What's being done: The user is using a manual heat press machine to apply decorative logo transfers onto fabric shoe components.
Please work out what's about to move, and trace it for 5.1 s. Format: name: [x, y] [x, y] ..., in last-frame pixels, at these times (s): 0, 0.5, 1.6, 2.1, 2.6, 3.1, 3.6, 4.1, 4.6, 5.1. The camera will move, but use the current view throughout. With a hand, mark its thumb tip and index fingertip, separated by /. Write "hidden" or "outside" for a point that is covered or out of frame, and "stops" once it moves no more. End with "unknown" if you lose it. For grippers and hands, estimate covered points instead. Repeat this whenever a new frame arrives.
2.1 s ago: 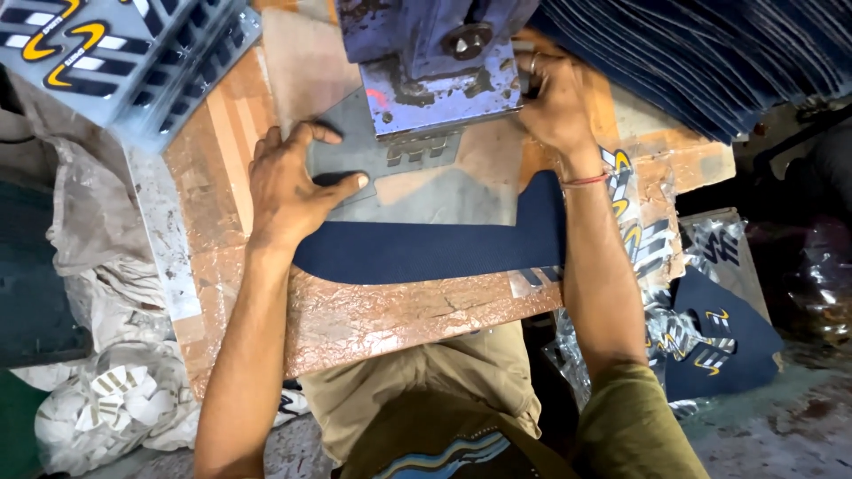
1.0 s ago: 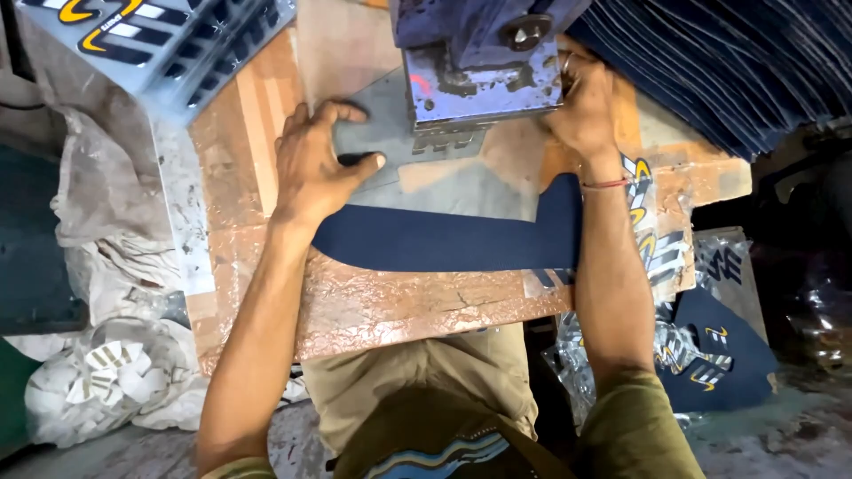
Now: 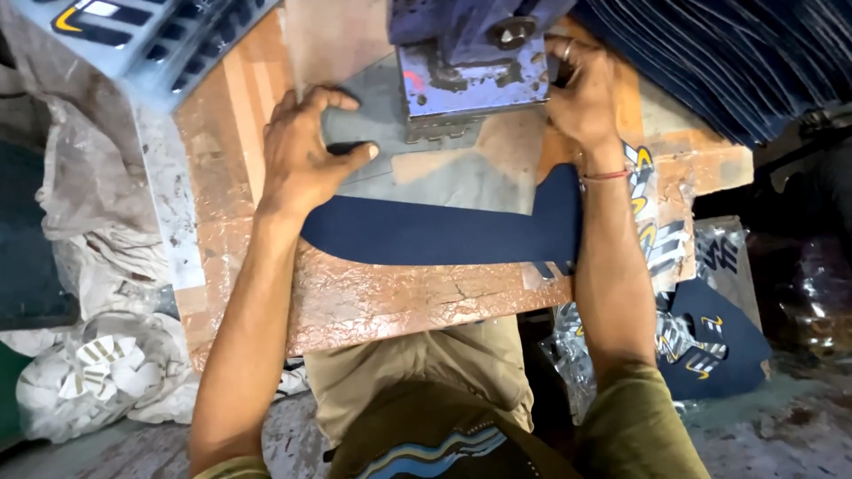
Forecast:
translucent beige cover sheet: [423, 136] [421, 135] [420, 140] [422, 138] [420, 139] [423, 135] [435, 137] [439, 142] [657, 165] [670, 336]
left hand: [371, 152]/[349, 108] [373, 152]/[350, 108] [370, 154]/[345, 110] [371, 155]/[346, 109] [370, 154]/[344, 108] [373, 155]/[348, 105] [369, 145]/[337, 73] [374, 119]/[356, 127] [346, 113]/[340, 139] [373, 157]/[356, 120]
right hand: [521, 74]/[525, 49] [524, 75]/[529, 50] [524, 68]/[524, 47] [521, 65]/[523, 46] [521, 67]/[525, 47] [521, 70]/[527, 46] [551, 91]/[546, 48] [514, 100]/[520, 53] [774, 172]/[790, 140] [684, 366]/[712, 345]

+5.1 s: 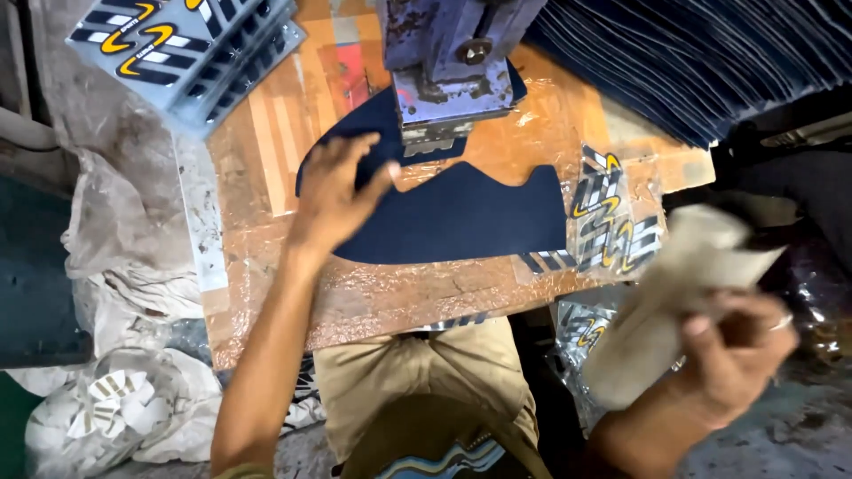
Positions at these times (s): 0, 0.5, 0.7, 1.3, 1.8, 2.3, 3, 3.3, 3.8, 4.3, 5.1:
translucent beige cover sheet: [672, 303] [472, 342] [452, 345] [404, 372] [437, 372] [439, 373] [439, 369] [432, 366] [441, 360] [543, 304] hidden
navy fabric shoe upper: [415, 220] [415, 220] [415, 220] [415, 220] [415, 220] [415, 220] [415, 220] [415, 220] [415, 220] [415, 220] [425, 148]
left hand: [394, 167]/[375, 140] [427, 356]/[433, 319] [412, 356]/[415, 318] [413, 426]/[404, 376] [422, 396]/[410, 353] [442, 398]/[427, 360] [418, 378]/[419, 337] [421, 394]/[418, 339] [428, 387]/[417, 352] [407, 379]/[392, 349] [367, 168]/[371, 160]
right hand: [689, 328]/[710, 306] [522, 331]/[526, 314] [515, 324]/[519, 299] [462, 419]/[454, 352] [463, 384]/[470, 384] [449, 388]/[454, 376] [449, 377]/[442, 351] [455, 372]/[449, 352] [466, 361]/[462, 353] [526, 307]/[531, 302] [530, 320]/[526, 308]

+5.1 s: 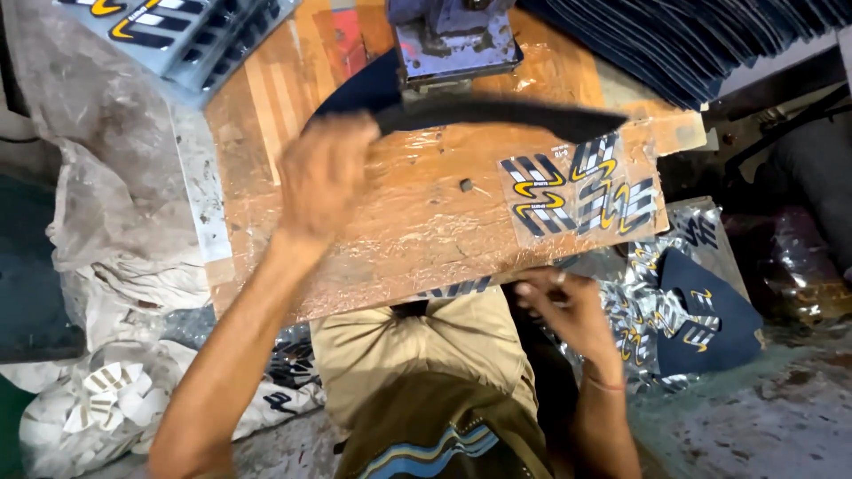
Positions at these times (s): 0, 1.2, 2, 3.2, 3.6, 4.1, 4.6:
navy fabric shoe upper: [426, 109] [404, 179] [385, 196] [408, 166] stops
left hand: [366, 137]/[369, 130] [380, 195]/[376, 185] [381, 164]/[386, 130] [385, 162]/[391, 134] [391, 153]/[387, 127] [413, 119]/[409, 106] [290, 65]/[280, 54]
right hand: [524, 289]/[520, 278] [459, 213]/[472, 206] [397, 151]/[394, 138] [405, 143]/[414, 142] [419, 142]/[415, 134] [438, 118]/[433, 118] [358, 119]/[385, 146]

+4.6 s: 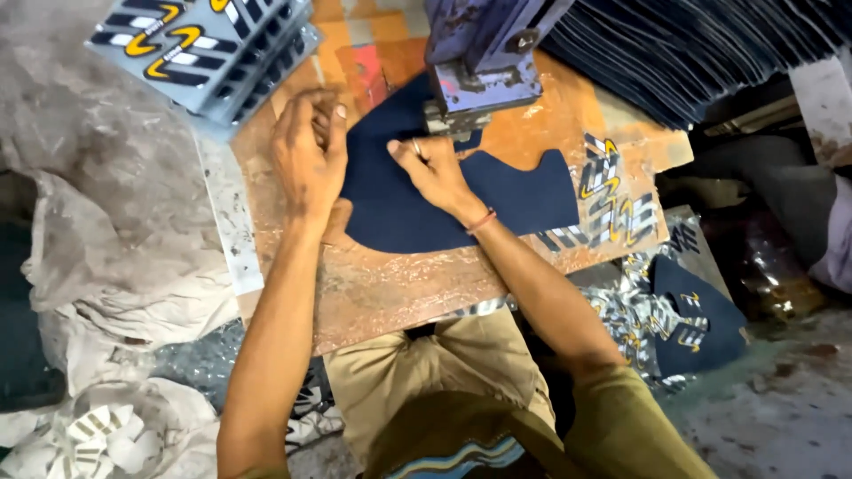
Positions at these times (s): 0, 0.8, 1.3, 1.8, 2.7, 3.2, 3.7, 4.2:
left hand: [338, 106]/[330, 96] [359, 105]/[351, 99] [326, 95]/[318, 97] [341, 92]/[330, 87] [350, 97]/[336, 86] [348, 103]/[336, 93] [366, 104]/[357, 94] [369, 104]/[359, 95]
right hand: [395, 151]/[419, 176] [546, 94]/[540, 78] [522, 94]/[518, 86] [519, 92]/[516, 84] [522, 87]/[514, 81] [546, 91]/[542, 88] [568, 62]/[569, 55] [601, 24]/[597, 15]

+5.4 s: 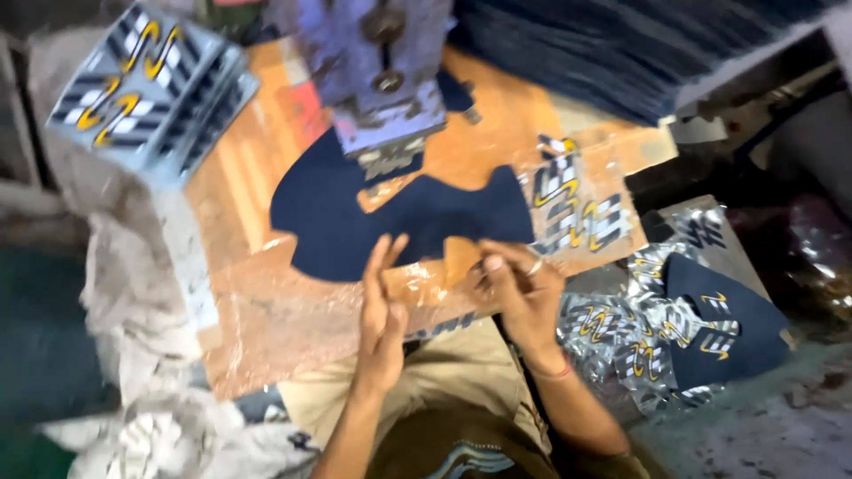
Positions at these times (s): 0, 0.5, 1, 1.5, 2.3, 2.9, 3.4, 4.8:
strip of clear amber tape: [453, 262] hidden hidden hidden hidden hidden [435, 320] [450, 324]
left hand: [402, 303]/[385, 244] [398, 295]/[385, 249] [371, 346]/[394, 264] [441, 316]/[449, 270] [435, 296]/[426, 260] [345, 298]/[401, 259] [416, 299]/[428, 280] [418, 326]/[426, 326]
right hand: [492, 261]/[485, 245] [421, 353]/[417, 321] [395, 407]/[357, 331] [467, 332]/[434, 260] [473, 350]/[443, 319] [407, 334]/[392, 327] [441, 296]/[428, 284] [458, 294]/[453, 277]

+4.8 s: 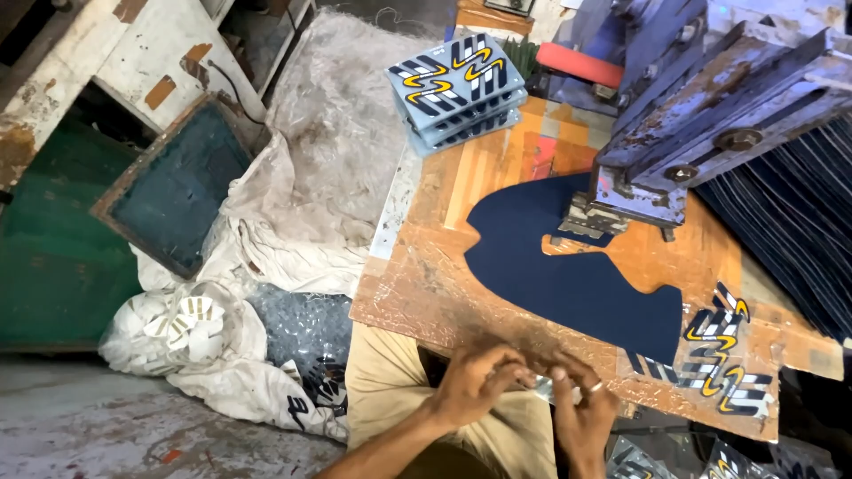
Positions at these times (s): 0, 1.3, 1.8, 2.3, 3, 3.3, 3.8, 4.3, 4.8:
left hand: [519, 368]/[522, 373] [504, 307]/[513, 271] [665, 296]/[675, 248] [655, 292]/[662, 249] [648, 292]/[651, 253] [656, 291]/[656, 254] [650, 291]/[654, 253] [648, 298]/[655, 253] [644, 305]/[659, 252]
right hand: [557, 367]/[560, 350] [563, 349]/[568, 341] [696, 266]/[702, 247] [679, 275]/[698, 257] [691, 277]/[693, 283] [671, 289]/[675, 279] [670, 278]/[676, 271] [667, 277]/[669, 269] [673, 254]/[677, 254]

